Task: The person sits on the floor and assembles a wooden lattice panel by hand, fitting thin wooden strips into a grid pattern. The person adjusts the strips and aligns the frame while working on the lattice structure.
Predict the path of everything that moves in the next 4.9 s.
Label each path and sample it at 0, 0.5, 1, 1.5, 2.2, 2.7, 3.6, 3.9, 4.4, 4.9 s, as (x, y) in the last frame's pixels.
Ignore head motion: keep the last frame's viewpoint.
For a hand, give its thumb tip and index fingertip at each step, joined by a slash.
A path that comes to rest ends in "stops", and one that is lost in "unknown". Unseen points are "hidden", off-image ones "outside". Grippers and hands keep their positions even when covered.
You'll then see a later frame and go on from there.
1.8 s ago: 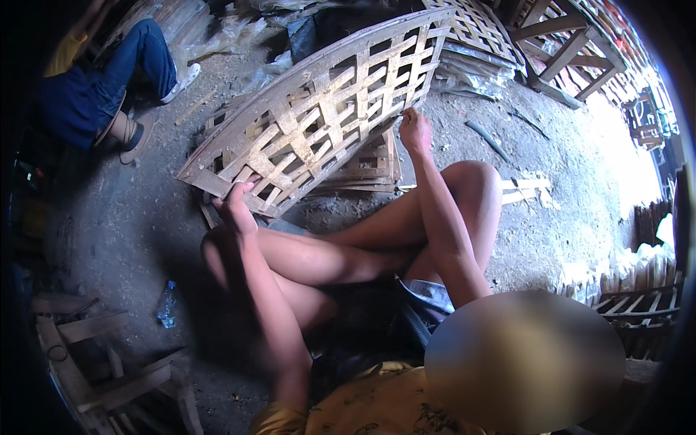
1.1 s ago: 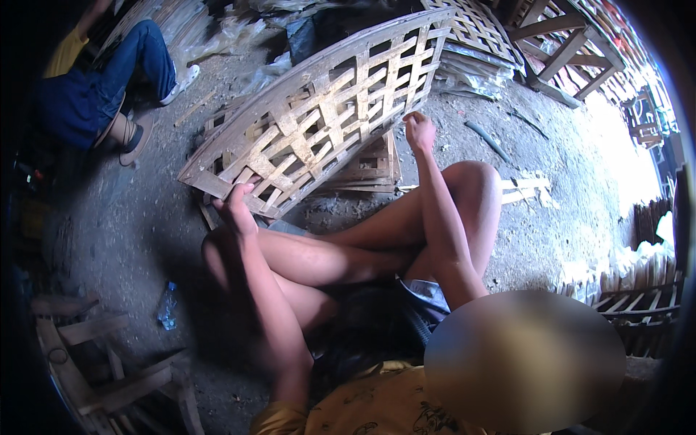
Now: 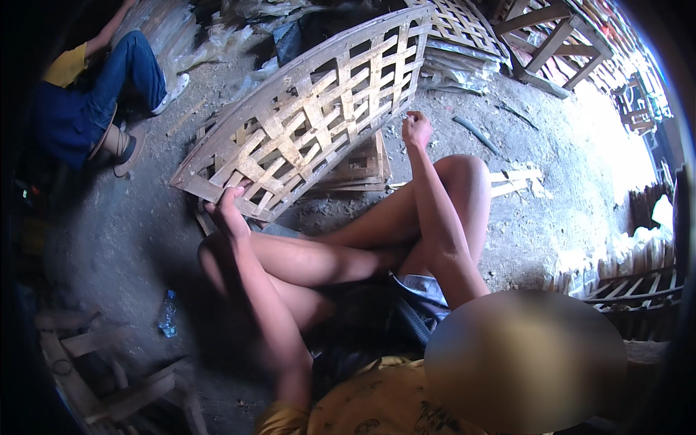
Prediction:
right hand: (410, 115)/(408, 115) (403, 111)/(403, 108) (398, 120)/(396, 115) (386, 120)/(381, 118) (393, 115)/(387, 112) (387, 119)/(382, 117) (378, 121)/(385, 119) (379, 122)/(382, 120) (384, 118)/(386, 117) (384, 118)/(385, 118)

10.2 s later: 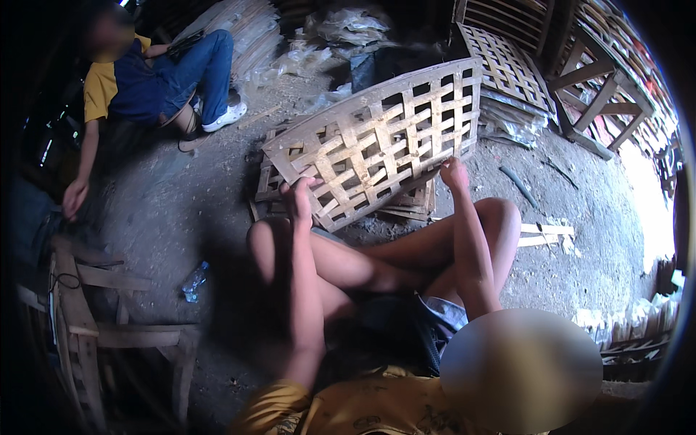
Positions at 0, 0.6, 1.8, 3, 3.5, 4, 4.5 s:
curved wooden lattice panel: (381, 141) (378, 139) (356, 137) (387, 155) (389, 150) (388, 150) (387, 142)
left hand: (307, 178)/(305, 168) (308, 174)/(303, 164) (285, 181)/(293, 177) (278, 190)/(287, 183) stops
right hand: (440, 164)/(444, 161) (447, 147)/(451, 154) (384, 122)/(392, 126) (502, 106)/(501, 101) (476, 99)/(476, 95) (491, 107)/(494, 102) (491, 109)/(493, 105)

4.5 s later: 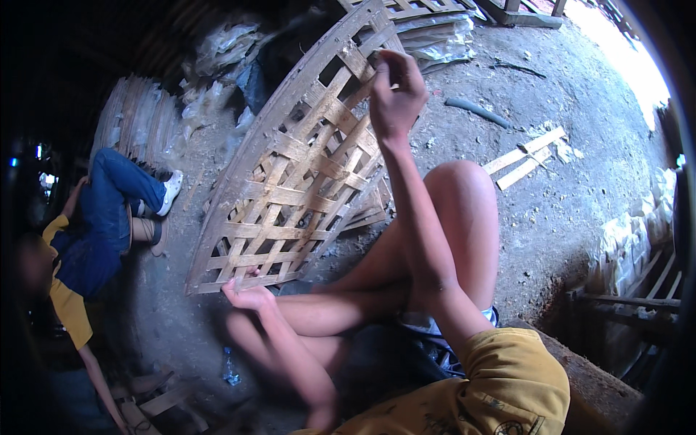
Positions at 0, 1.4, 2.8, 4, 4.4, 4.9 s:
right hand: (380, 61)/(378, 54) (354, 72)/(352, 61) (369, 77)/(368, 59) (350, 76)/(348, 70) (339, 95)/(338, 85) (318, 108)/(315, 102)

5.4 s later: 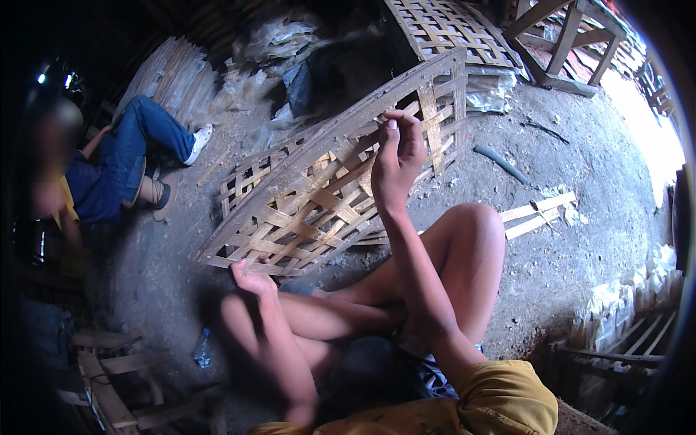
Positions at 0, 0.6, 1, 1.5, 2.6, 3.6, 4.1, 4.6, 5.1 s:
left hand: (237, 258)/(245, 246) (236, 259)/(243, 247) (236, 258)/(244, 246) (238, 257)/(246, 244) (240, 258)/(248, 246) (241, 258)/(245, 244) (244, 257)/(246, 243) (247, 255)/(248, 243) (250, 252)/(254, 243)
right hand: (391, 121)/(385, 115) (413, 110)/(410, 102) (389, 119)/(388, 107) (398, 117)/(400, 103) (406, 113)/(401, 105) (444, 107)/(435, 110) (386, 127)/(404, 121) (395, 123)/(398, 126) (443, 123)/(425, 125)

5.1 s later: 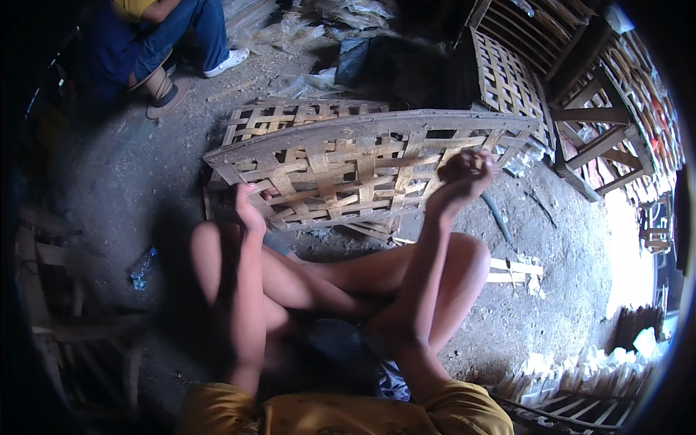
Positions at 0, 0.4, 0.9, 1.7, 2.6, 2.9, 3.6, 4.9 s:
curved wooden lattice panel: (370, 169) (367, 166) (367, 167) (372, 170) (364, 184) (387, 188) (375, 186) (359, 236)
left hand: (244, 188)/(251, 181) (255, 186)/(258, 181) (266, 185)/(269, 185) (270, 188)/(275, 188) (288, 198)/(294, 196) (321, 229)/(311, 209) (261, 214)/(263, 203) (227, 213)/(236, 220)
right hand: (492, 160)/(475, 154) (394, 145)/(398, 133) (361, 153)/(363, 140) (376, 148)/(376, 138) (416, 150)/(431, 147) (418, 180)/(423, 167) (496, 263)/(489, 252) (443, 295)/(444, 286)

